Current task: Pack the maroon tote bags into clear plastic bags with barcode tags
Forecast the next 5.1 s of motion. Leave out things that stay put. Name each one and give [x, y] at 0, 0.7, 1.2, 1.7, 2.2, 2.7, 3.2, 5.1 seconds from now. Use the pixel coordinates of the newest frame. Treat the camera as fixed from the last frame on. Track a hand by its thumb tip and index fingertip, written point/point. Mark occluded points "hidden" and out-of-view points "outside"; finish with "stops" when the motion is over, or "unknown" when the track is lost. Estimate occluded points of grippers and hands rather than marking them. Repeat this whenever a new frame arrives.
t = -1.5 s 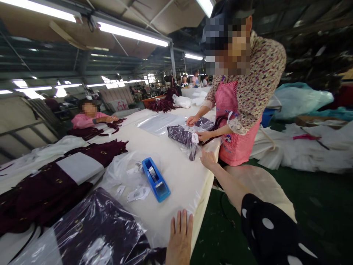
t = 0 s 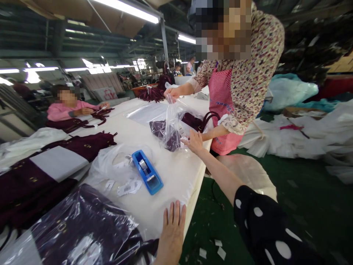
right hand: [182, 139]/[188, 129] [187, 160]/[183, 159] [189, 156]/[187, 150] [175, 162]/[173, 150] [178, 162]/[178, 154] [182, 158]/[181, 152] [183, 158]/[183, 152] unknown

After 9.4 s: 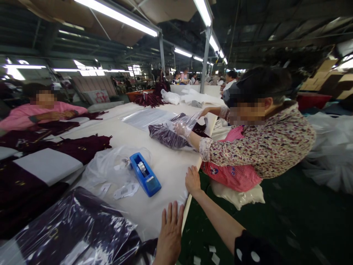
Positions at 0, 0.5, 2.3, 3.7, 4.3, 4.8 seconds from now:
left hand: [171, 230]/[183, 207] [171, 233]/[183, 207] [180, 234]/[182, 210] [176, 228]/[185, 211] [186, 237]/[184, 212] [189, 240]/[182, 209]
right hand: [188, 174]/[189, 168] [188, 174]/[189, 168] [156, 243]/[148, 234] [160, 230]/[157, 231] [168, 219]/[163, 222] [177, 208]/[172, 204]

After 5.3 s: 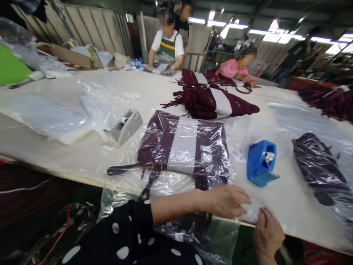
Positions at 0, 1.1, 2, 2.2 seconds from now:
right hand: [261, 215]/[260, 209] [195, 179]/[198, 167] stops

